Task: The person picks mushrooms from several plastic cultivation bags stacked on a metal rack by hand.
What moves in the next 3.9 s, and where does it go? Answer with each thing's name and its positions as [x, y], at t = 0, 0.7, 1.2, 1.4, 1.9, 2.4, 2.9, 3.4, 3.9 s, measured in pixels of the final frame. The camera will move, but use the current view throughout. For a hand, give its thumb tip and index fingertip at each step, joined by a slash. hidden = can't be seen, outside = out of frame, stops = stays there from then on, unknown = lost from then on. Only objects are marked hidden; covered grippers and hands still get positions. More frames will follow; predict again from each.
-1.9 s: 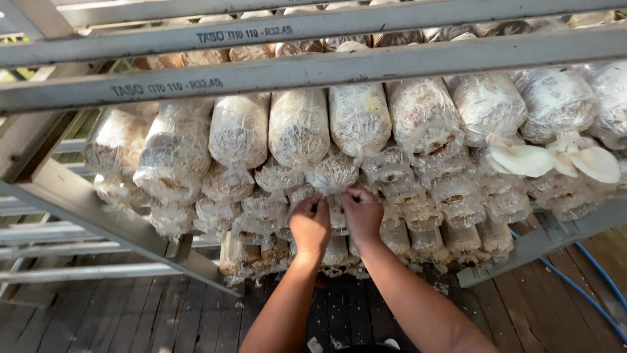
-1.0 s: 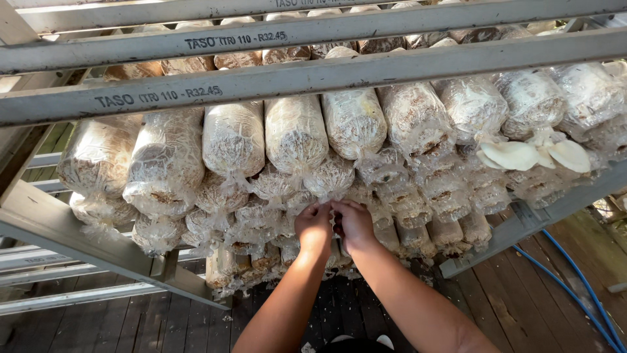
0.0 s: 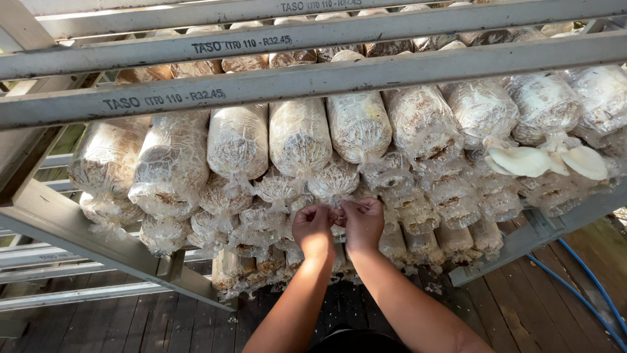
left hand: [329, 207]/[323, 208] [328, 200]/[325, 198] [331, 201]/[329, 198] [329, 198]/[328, 193] [323, 194]/[326, 212] [328, 195]/[327, 196] [344, 194]/[339, 191] [338, 187]/[334, 188] [332, 190]/[322, 196]
right hand: [342, 201]/[359, 201] [347, 197]/[346, 191] [339, 196]/[337, 188] [341, 195]/[337, 188] [343, 197]/[341, 197] [346, 195]/[342, 191] [353, 193]/[348, 193] [354, 191]/[348, 192] [347, 194]/[344, 184]

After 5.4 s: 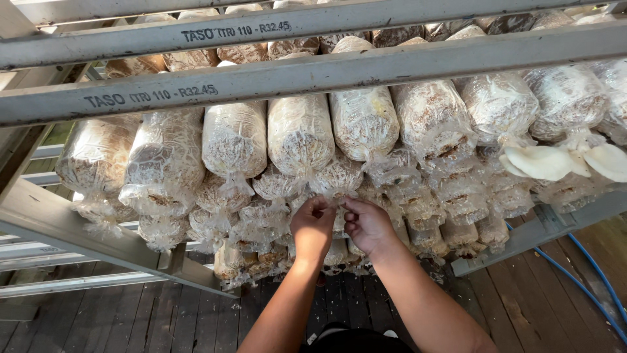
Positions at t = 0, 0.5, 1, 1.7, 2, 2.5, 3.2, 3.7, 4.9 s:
left hand: [333, 206]/[330, 202] [328, 207]/[330, 212] [343, 201]/[344, 206] [331, 206]/[332, 208] [329, 206]/[322, 202] [322, 203]/[322, 197] [326, 206]/[322, 195] [317, 197]/[326, 200] [324, 199]/[326, 198]
right hand: [344, 200]/[350, 201] [345, 202]/[348, 200] [346, 203]/[351, 203] [347, 198]/[353, 195] [354, 199]/[352, 195] [353, 196]/[351, 194] [344, 197]/[337, 188] [344, 188]/[348, 196] [342, 192]/[340, 186]

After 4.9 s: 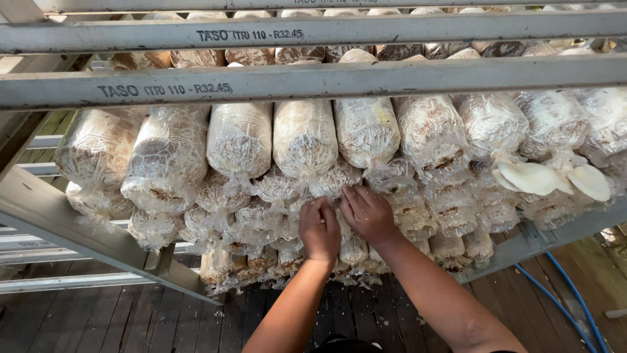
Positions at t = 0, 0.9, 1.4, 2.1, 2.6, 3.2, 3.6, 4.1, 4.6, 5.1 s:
left hand: [326, 201]/[328, 200] [326, 201]/[324, 198] [324, 199]/[326, 196] [356, 202]/[350, 200] [353, 211]/[350, 209] [344, 213]/[342, 205] [341, 212]/[342, 210] [333, 217]/[335, 219] [322, 220]/[325, 218] [313, 215]/[314, 216]
right hand: [344, 196]/[342, 189] [350, 193]/[348, 190] [353, 192]/[349, 187] [358, 202]/[355, 199] [358, 200]/[363, 206] [353, 208]/[348, 202] [357, 213]/[352, 206] [355, 214]/[353, 211] [347, 219]/[348, 219] [338, 226]/[338, 221]

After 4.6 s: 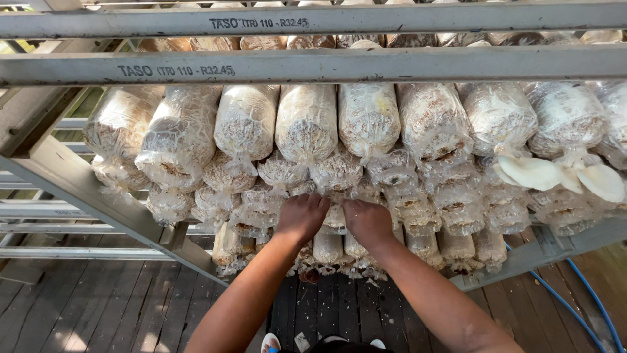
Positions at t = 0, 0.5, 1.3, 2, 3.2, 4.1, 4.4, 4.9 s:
left hand: [320, 206]/[323, 204] [311, 200]/[312, 201] [322, 194]/[313, 200] [316, 188]/[309, 196] [324, 201]/[325, 216] [269, 189]/[272, 186] [268, 193]/[268, 184] [261, 192]/[263, 194]
right hand: [345, 207]/[347, 208] [338, 214]/[338, 209] [324, 186]/[328, 183] [344, 177]/[350, 180] [347, 205]/[351, 210] [284, 195]/[282, 189] [273, 189]/[274, 186] [276, 191]/[277, 190]

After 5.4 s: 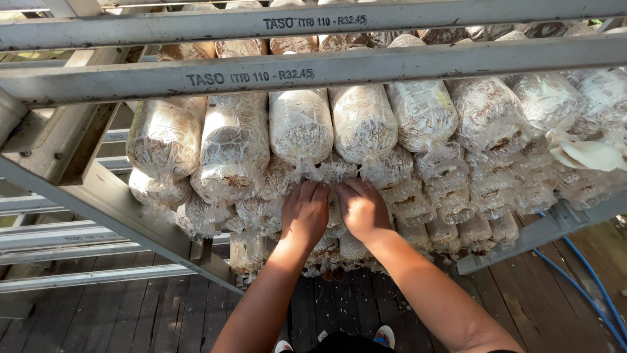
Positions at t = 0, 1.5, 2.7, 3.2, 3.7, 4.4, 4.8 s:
left hand: [324, 194]/[325, 189] [326, 199]/[330, 205] [320, 195]/[319, 190] [312, 185]/[325, 186] [315, 189]/[318, 186] [322, 186]/[326, 181] [328, 187]/[328, 181]
right hand: [348, 202]/[346, 202] [337, 198]/[335, 200] [331, 193]/[329, 188] [334, 188]/[334, 188] [339, 192]/[338, 189] [344, 184]/[340, 182] [341, 188]/[336, 179]

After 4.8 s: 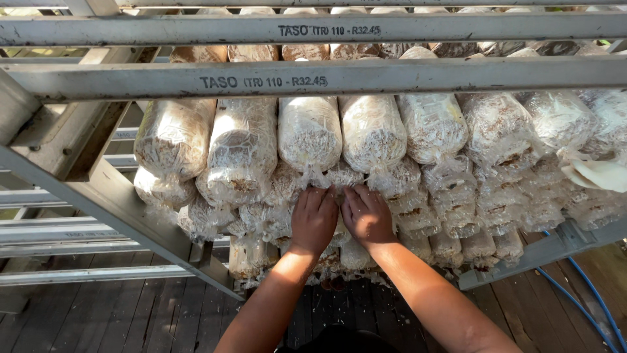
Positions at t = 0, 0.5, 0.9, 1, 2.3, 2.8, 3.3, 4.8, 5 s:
left hand: [334, 195]/[334, 189] [333, 188]/[331, 194] [330, 191]/[327, 197] [330, 191]/[327, 198] [321, 201]/[325, 198] [317, 202]/[324, 202] [316, 202]/[320, 198] [331, 214]/[328, 205] [328, 209]/[327, 204]
right hand: [348, 196]/[342, 187] [346, 195]/[344, 188] [341, 197]/[337, 187] [340, 197]/[338, 188] [332, 207]/[332, 200] [332, 206]/[330, 203] [332, 208]/[329, 205] [333, 201]/[334, 208] [337, 204]/[336, 208]

